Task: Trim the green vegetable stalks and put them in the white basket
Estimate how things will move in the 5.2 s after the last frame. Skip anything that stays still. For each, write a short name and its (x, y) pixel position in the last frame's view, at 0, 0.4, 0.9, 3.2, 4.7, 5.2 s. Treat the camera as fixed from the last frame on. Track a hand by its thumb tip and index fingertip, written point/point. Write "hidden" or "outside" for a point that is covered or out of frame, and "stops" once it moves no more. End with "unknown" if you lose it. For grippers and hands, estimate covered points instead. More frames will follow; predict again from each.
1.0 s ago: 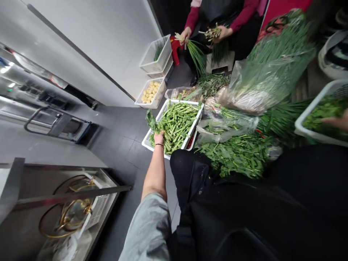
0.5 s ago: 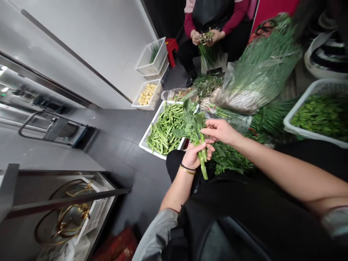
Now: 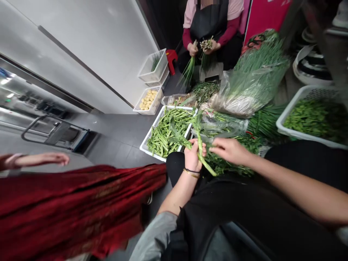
leafy green vegetable stalk: (200, 145) (202, 149) (209, 150) (164, 135) (206, 148) (206, 152)
left hand: (201, 140)/(199, 142) (203, 142)/(201, 144) (212, 146)/(207, 144) (171, 133)/(172, 136) (203, 143)/(204, 147) (204, 143)/(207, 148)
right hand: (209, 148)/(212, 150) (210, 155)/(214, 155) (208, 135)/(211, 144) unknown

